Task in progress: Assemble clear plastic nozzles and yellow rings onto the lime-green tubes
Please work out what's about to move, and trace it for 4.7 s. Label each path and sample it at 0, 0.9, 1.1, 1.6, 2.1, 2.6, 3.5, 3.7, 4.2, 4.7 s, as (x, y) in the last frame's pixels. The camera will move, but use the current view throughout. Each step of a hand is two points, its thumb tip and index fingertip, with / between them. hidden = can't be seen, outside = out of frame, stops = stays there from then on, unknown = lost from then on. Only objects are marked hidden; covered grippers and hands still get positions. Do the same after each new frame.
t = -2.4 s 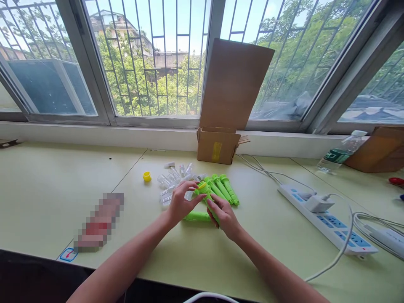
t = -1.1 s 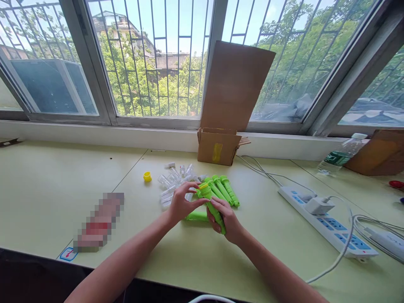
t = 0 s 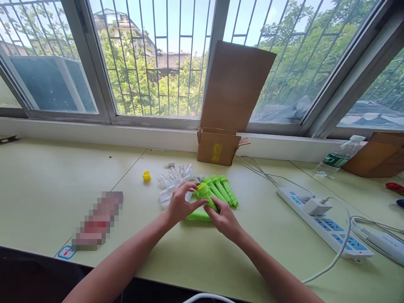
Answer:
left hand: (207, 202)/(199, 191) (207, 201)/(199, 189) (206, 200)/(199, 190) (204, 197)/(198, 191) stops
right hand: (204, 205)/(206, 210) (205, 206)/(206, 210) (205, 207)/(205, 209) (204, 206)/(205, 208) (204, 202)/(204, 202) (205, 201)/(208, 207) (209, 200)/(208, 207) (209, 200)/(205, 205) (206, 200)/(205, 204) (209, 199)/(208, 207)

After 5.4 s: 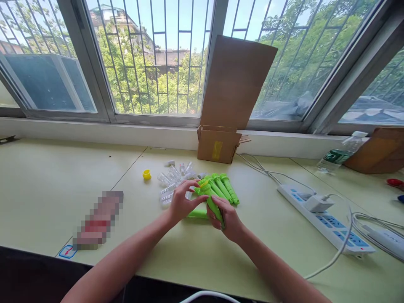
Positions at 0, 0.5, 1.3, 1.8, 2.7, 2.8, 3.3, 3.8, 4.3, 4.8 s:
lime-green tube: (213, 205) (209, 196) (212, 204) (212, 204) (211, 201) (211, 202) (212, 204) (213, 205) (209, 198) (211, 203)
left hand: (207, 198)/(201, 187) (204, 196)/(197, 188) (207, 196)/(200, 188) (206, 195)/(200, 187) (205, 193)/(200, 189) (205, 193)/(200, 189) (204, 192)/(200, 188) (204, 193)/(198, 189) (201, 192)/(196, 189) (204, 193)/(198, 189)
right hand: (211, 196)/(214, 209) (207, 197)/(207, 205) (210, 196)/(211, 205) (212, 195)/(211, 206) (208, 197)/(209, 206) (208, 197)/(209, 206) (209, 198)/(210, 207) (210, 197)/(207, 206) (204, 199)/(203, 202) (207, 197)/(208, 206)

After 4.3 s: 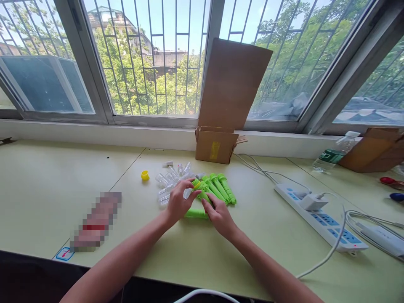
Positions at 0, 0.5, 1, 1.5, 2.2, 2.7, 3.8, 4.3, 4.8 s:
lime-green tube: (206, 198) (208, 203) (211, 205) (206, 197) (210, 205) (210, 206) (209, 203) (210, 205) (206, 200)
left hand: (198, 192)/(194, 189) (201, 193)/(196, 189) (205, 199)/(197, 189) (201, 196)/(194, 190) (205, 197)/(198, 190) (202, 194)/(197, 190) (201, 194)/(198, 190) stops
right hand: (202, 199)/(201, 202) (204, 197)/(206, 206) (208, 196)/(211, 211) (204, 198)/(200, 198) (207, 196)/(204, 204) (209, 196)/(207, 207) (203, 199)/(205, 202) (204, 199)/(207, 206) (200, 199)/(203, 205)

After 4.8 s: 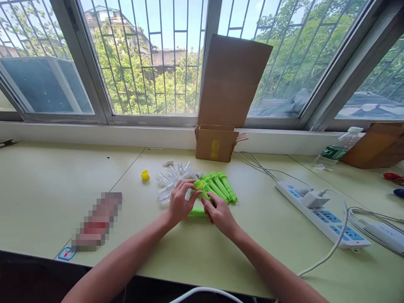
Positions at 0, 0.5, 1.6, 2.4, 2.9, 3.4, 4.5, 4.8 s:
lime-green tube: (207, 199) (210, 204) (212, 206) (210, 202) (209, 199) (211, 204) stops

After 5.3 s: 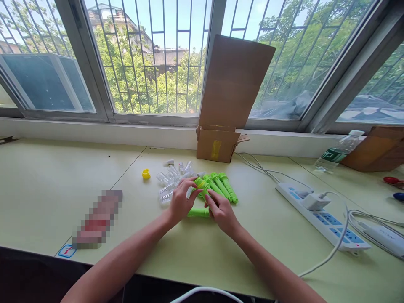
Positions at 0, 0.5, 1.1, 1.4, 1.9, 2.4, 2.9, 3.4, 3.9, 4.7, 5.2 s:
lime-green tube: (208, 196) (210, 201) (212, 204) (208, 197) (211, 202) (208, 198) (210, 203) (213, 205) (216, 200) stops
yellow ring: (200, 183) (202, 185) (202, 184) (199, 183) (201, 184) (200, 184) (201, 186) (202, 186) (207, 181) stops
left hand: (200, 191)/(198, 189) (203, 192)/(199, 189) (202, 192)/(198, 188) (199, 190)/(196, 188) (204, 194)/(198, 188) (200, 191)/(196, 189) (203, 193)/(198, 189) (204, 194)/(198, 189) (195, 187)/(195, 187) (197, 193)/(195, 196) (199, 197)/(194, 197)
right hand: (204, 197)/(202, 198) (207, 195)/(207, 203) (208, 196)/(205, 200) (203, 198)/(207, 195) (208, 195)/(206, 196) (201, 199)/(203, 202) (206, 196)/(207, 207) (209, 194)/(209, 205) (215, 190)/(207, 196) stops

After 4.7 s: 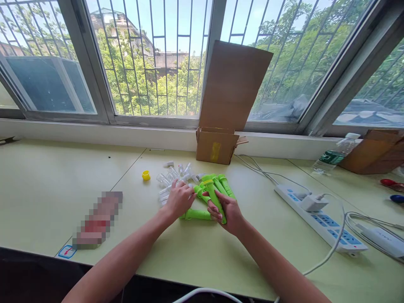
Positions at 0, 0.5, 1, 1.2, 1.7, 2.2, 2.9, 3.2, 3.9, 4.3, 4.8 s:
yellow ring: (208, 182) (208, 182) (208, 182) (208, 182) (207, 182) (208, 182) (198, 187) stops
left hand: (196, 194)/(195, 198) (198, 198)/(194, 198) (198, 199)/(192, 203) (196, 198)/(193, 198) (190, 199)/(191, 200) (189, 185)/(191, 182) (184, 179)/(189, 179) (188, 181)/(192, 181) (183, 180)/(183, 179) (182, 189)/(179, 187) (186, 190)/(181, 192)
right hand: (215, 191)/(206, 195) (215, 191)/(206, 196) (214, 191)/(206, 195) (214, 191)/(205, 195) (214, 191)/(206, 195) (214, 191)/(206, 196) (208, 201)/(203, 190) (207, 203)/(203, 192) (208, 199)/(205, 197) stops

